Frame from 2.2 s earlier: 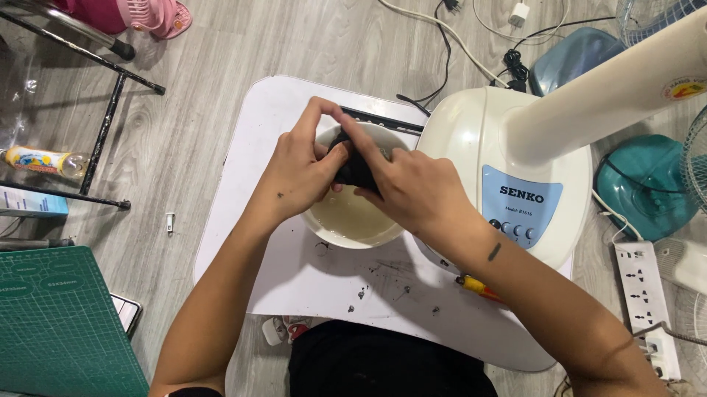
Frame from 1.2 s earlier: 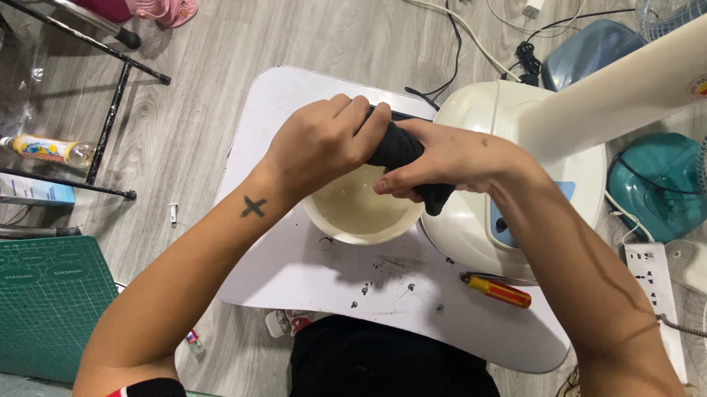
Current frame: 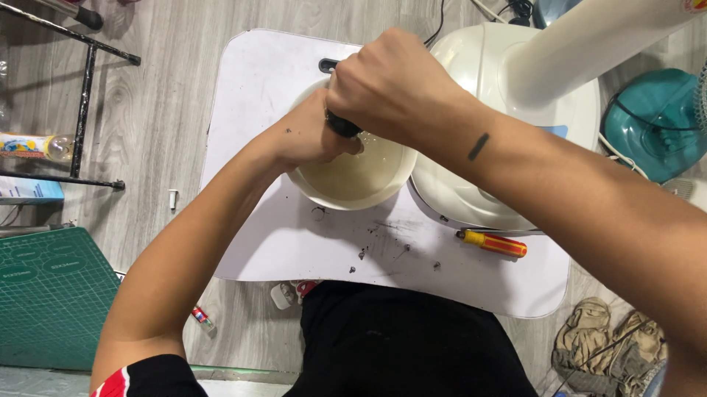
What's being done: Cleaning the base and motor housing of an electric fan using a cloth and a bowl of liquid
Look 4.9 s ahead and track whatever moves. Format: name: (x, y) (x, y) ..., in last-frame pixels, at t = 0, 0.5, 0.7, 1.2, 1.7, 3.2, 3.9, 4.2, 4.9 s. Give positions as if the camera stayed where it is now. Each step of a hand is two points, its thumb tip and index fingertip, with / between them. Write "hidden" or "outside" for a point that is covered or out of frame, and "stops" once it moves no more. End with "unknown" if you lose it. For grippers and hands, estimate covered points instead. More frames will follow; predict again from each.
black cloth: (342, 124) (345, 121) (340, 114) (346, 105) (347, 116) (387, 96) (364, 102) (355, 103) (347, 103)
left hand: (353, 148)/(363, 122) (355, 154)/(352, 141) (353, 149)/(340, 138) (359, 151)/(351, 131) (378, 141)/(379, 122) (340, 126)/(356, 93) (346, 102)/(360, 74) (348, 90)/(348, 83) (336, 90)/(324, 77)
right hand: (359, 75)/(376, 95) (363, 73)/(379, 87) (357, 66)/(370, 79) (342, 48)/(360, 63) (355, 83)/(356, 75) (416, 119)/(388, 63) (363, 134)/(356, 83) (348, 142)/(348, 88) (342, 133)/(344, 97)

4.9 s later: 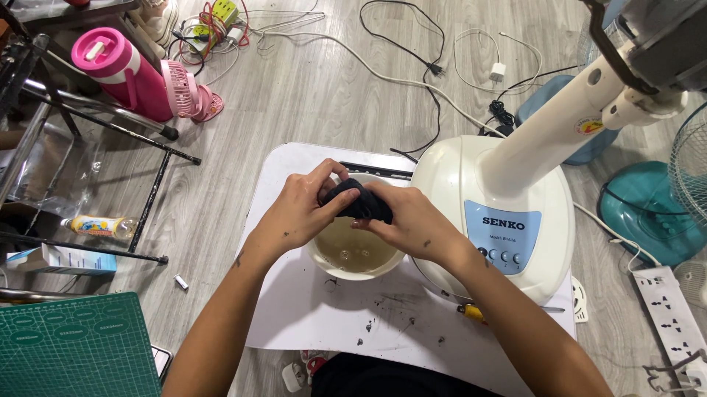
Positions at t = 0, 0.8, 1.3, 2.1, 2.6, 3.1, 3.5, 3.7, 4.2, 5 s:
black cloth: (360, 202) (371, 191) (335, 226) (330, 215) (337, 208) (377, 169) (421, 157) (421, 175) (404, 198) (379, 223)
white bowl: (356, 234) (356, 234) (356, 234) (356, 234) (356, 234) (358, 232) (350, 231) (320, 217) (190, 167) (203, 201)
left hand: (352, 193)/(343, 184) (365, 206)/(388, 190) (305, 234)/(316, 222) (340, 245)/(315, 254) (326, 229)/(312, 214) (310, 219)/(320, 227) (304, 218)/(312, 237) (273, 212)/(283, 221) (136, 177)/(156, 179) (179, 231)/(187, 230)
right hand: (356, 224)/(358, 197) (372, 210)/(376, 212) (331, 240)/(345, 233) (347, 214)/(339, 205) (356, 218)/(355, 202) (378, 209)/(393, 163) (405, 187)/(421, 161) (410, 207)/(422, 183) (388, 239)/(390, 185) (479, 287)/(475, 250)

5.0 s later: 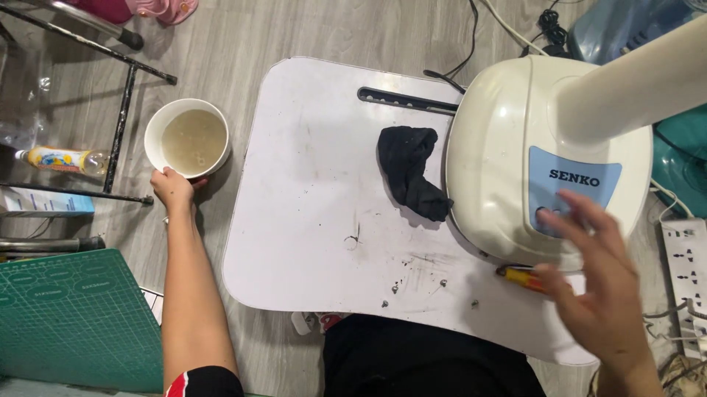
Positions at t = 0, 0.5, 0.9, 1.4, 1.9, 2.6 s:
black cloth: (410, 171) (410, 171) (410, 171) (425, 167) (439, 173) (440, 203)
white bowl: (188, 139) (205, 156) stops
left hand: (164, 168)/(174, 166) (142, 144)/(136, 168) (366, 165)/(378, 139) (416, 148)/(424, 134) (426, 150)/(443, 144) (332, 147)/(311, 96)
right hand: (539, 263)/(538, 218) (564, 230)/(546, 164) (434, 203)/(425, 159) (418, 205)/(423, 176) (427, 199)/(436, 179) (441, 234)/(429, 178)

